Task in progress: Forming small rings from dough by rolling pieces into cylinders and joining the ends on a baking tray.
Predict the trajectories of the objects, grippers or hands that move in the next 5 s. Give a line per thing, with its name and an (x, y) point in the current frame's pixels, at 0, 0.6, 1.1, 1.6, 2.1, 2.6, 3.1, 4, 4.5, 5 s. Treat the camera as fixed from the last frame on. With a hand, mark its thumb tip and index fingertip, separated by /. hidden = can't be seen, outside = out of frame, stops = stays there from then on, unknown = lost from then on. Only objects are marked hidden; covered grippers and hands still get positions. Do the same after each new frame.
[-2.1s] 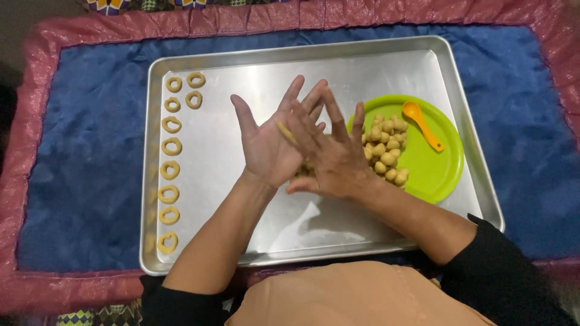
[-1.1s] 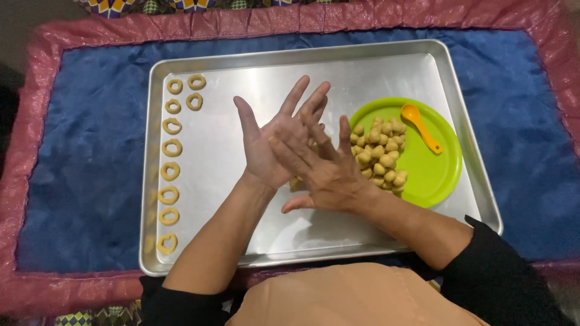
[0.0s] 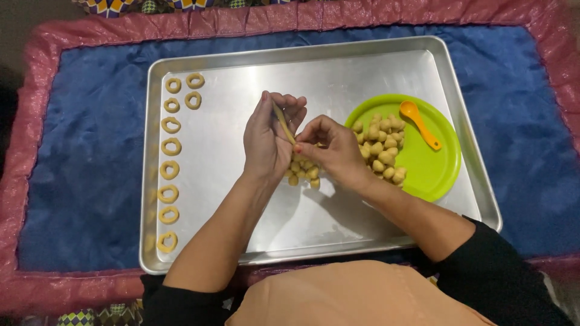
yellow dough piece: (285, 124) (300, 125) (315, 127) (306, 125) (212, 121) (193, 129) (190, 127) (194, 121) stops
yellow dough piece: hidden hidden hidden hidden hidden hidden hidden hidden (296, 141) (288, 132)
left hand: (262, 93)/(279, 102) (287, 104)/(315, 99) (313, 125)/(311, 115) (308, 126)/(307, 115) (209, 120)/(201, 101) (184, 125)/(180, 113) (175, 117)/(177, 110) (298, 104)/(303, 95) (274, 93)/(307, 79) (234, 99)/(281, 68)
right hand: (293, 149)/(302, 137) (315, 119)/(315, 108) (321, 117)/(323, 110) (305, 120)/(308, 111) (215, 115)/(214, 106) (194, 123)/(200, 119) (196, 115)/(199, 117) (333, 155)/(331, 149) (296, 143)/(295, 132) (280, 193)/(286, 122)

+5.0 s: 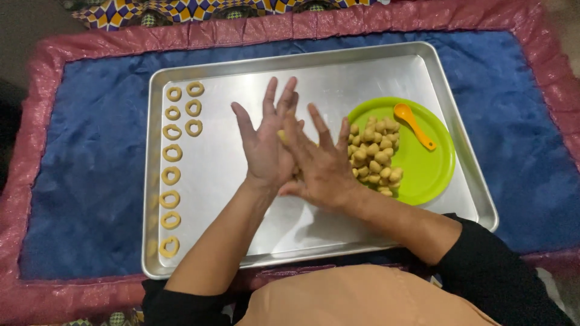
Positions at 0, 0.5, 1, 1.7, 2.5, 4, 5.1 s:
yellow dough piece: (284, 137) (270, 150) (272, 155) (281, 141) (280, 139) (288, 142) (272, 153)
left hand: (229, 105)/(275, 74) (214, 105)/(266, 71) (220, 107)/(283, 72) (224, 105)/(287, 81) (223, 107)/(290, 81) (224, 107)/(299, 81) (229, 105)/(299, 83)
right hand: (277, 197)/(281, 127) (274, 230)/(264, 154) (278, 227)/(268, 156) (274, 196)/(275, 131) (274, 196)/(273, 125) (278, 188)/(282, 115) (273, 221)/(260, 155)

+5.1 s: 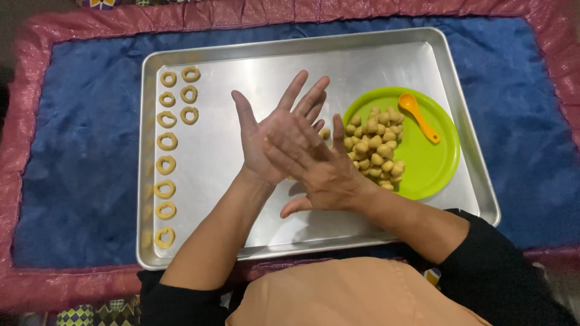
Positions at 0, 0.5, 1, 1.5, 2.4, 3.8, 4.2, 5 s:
yellow dough piece: (275, 147) (298, 142) (312, 146) (297, 112) (317, 126) (188, 141) stops
left hand: (231, 94)/(305, 73) (246, 100)/(325, 80) (308, 106)/(325, 131) (285, 90)/(301, 92) (314, 121)/(313, 116) (181, 137)/(179, 128) (179, 133)/(177, 124) (290, 84)/(300, 82)
right hand: (274, 216)/(263, 148) (302, 162)/(301, 103) (315, 124)/(316, 120) (299, 138)/(309, 124) (321, 116)/(326, 110) (190, 133)/(190, 130) (193, 127)/(189, 126) (312, 147)/(309, 141)

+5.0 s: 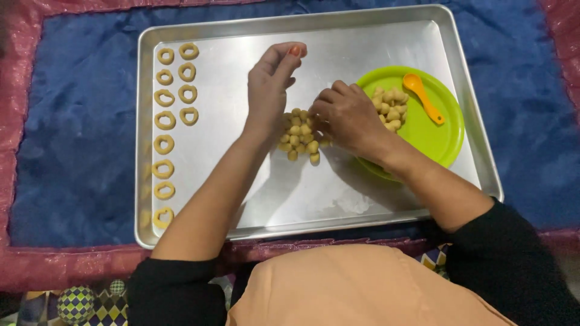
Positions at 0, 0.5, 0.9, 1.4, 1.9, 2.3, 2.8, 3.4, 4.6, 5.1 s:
yellow dough piece: hidden (297, 106) (283, 113) (286, 116) (295, 109) (276, 121) (277, 120) (280, 116) (276, 123) (284, 114)
left hand: (297, 52)/(307, 53) (244, 67)/(300, 39) (219, 68)/(273, 33) (221, 69)/(283, 39) (227, 71)/(293, 47) (221, 71)/(288, 43) (220, 74)/(291, 44) (223, 73)/(299, 49) (225, 70)/(302, 50) (232, 72)/(309, 52)
right hand: (317, 123)/(314, 118) (290, 159)/(298, 78) (281, 199)/(277, 118) (280, 187)/(282, 108) (282, 163)/(290, 86) (281, 196)/(270, 124) (283, 194)/(273, 120) (285, 188)/(277, 106) (276, 191)/(267, 123) (277, 174)/(280, 100)

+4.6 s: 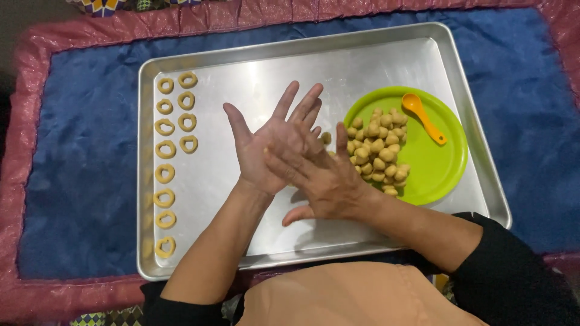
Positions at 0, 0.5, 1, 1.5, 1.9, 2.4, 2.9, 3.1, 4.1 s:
yellow dough piece: (274, 155) (282, 145) (290, 145) (283, 148) (300, 145) (293, 123) (297, 119) (305, 119) (310, 129)
left hand: (222, 106)/(297, 82) (229, 107)/(304, 82) (230, 105)/(307, 85) (229, 105)/(306, 83) (254, 111)/(325, 92) (278, 100)/(298, 109) (278, 97)/(286, 90) (290, 104)/(286, 96) (310, 125)/(307, 119)
right hand: (276, 222)/(265, 155) (277, 204)/(278, 131) (278, 192)/(281, 121) (276, 206)/(273, 135) (289, 153)/(289, 140) (318, 116)/(323, 98) (319, 120)/(315, 112) (323, 118)/(320, 105) (308, 123)/(309, 114)

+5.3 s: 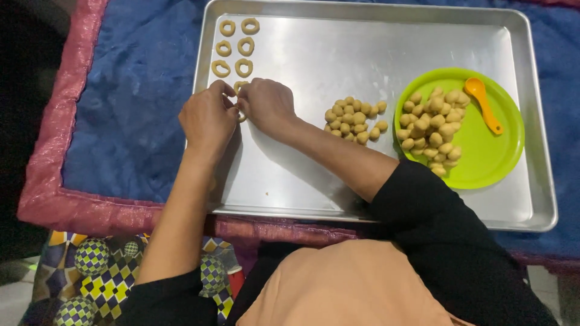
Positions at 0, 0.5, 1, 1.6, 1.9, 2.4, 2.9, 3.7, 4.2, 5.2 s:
yellow dough piece: hidden hidden (367, 92) (339, 100) (333, 106) (337, 97) (338, 93) (335, 96) (326, 106) (346, 101)
left hand: (231, 113)/(229, 100) (285, 60)/(284, 42) (330, 38)/(378, 27) (286, 43)/(354, 20) (285, 46)/(352, 23) (285, 46)/(359, 23) (283, 50)/(352, 31) (284, 53)/(356, 32) (286, 54)/(355, 36) (290, 54)/(368, 37)
right hand: (242, 101)/(244, 103) (334, 127)/(338, 131) (366, 98)/(368, 81) (323, 172)/(332, 98) (323, 179)/(323, 107) (327, 161)/(335, 88) (325, 145)/(336, 75) (324, 155)/(330, 87) (318, 173)/(317, 105) (330, 153)/(339, 79)

